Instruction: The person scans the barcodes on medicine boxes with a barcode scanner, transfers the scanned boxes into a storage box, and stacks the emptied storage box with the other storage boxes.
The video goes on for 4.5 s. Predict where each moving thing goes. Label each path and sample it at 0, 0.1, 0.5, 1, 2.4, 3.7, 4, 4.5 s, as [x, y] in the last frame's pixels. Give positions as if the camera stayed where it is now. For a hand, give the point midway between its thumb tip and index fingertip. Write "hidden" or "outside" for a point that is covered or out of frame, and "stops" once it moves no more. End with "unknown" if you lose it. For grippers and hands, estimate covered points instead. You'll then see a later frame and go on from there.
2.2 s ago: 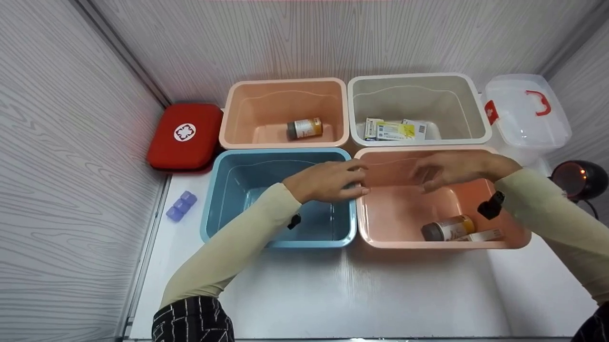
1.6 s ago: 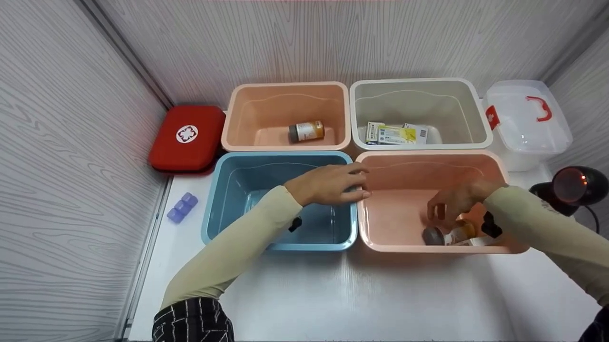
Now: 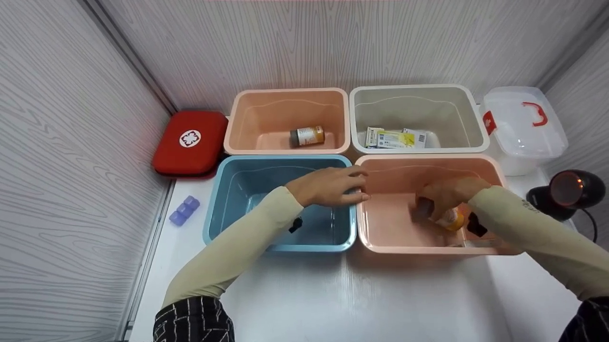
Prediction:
yellow-labeled medicine bottle with gray cap: [440, 214] [437, 207] [427, 174] [456, 141] [536, 192] [543, 160] [512, 113] [401, 101]

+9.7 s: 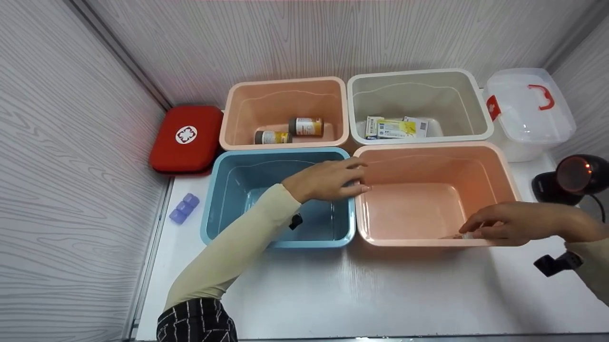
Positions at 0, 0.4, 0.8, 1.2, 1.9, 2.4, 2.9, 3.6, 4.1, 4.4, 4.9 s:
white medicine box with black print: [473, 235] [463, 222] [470, 177] [493, 165] [516, 160] [509, 163] [521, 153] [564, 151] [540, 168] [541, 168] [545, 99]
right hand: [463, 231] [455, 219] [483, 171] [499, 164] [515, 148] [513, 147] [542, 142] [576, 154] [547, 173] [551, 172] [560, 103]

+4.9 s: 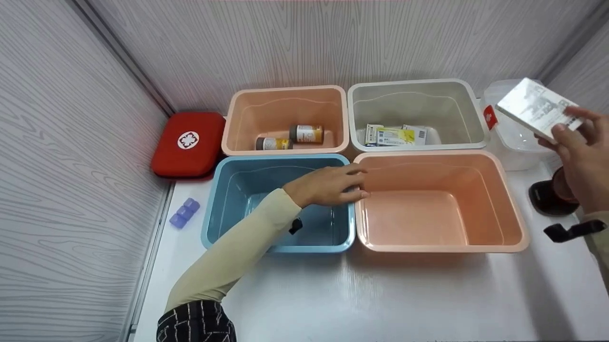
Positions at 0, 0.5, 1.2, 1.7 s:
white medicine box with black print: [540, 110] [445, 103] [378, 133] [378, 133]
right hand: [554, 114] [454, 102] [426, 100] [478, 129]

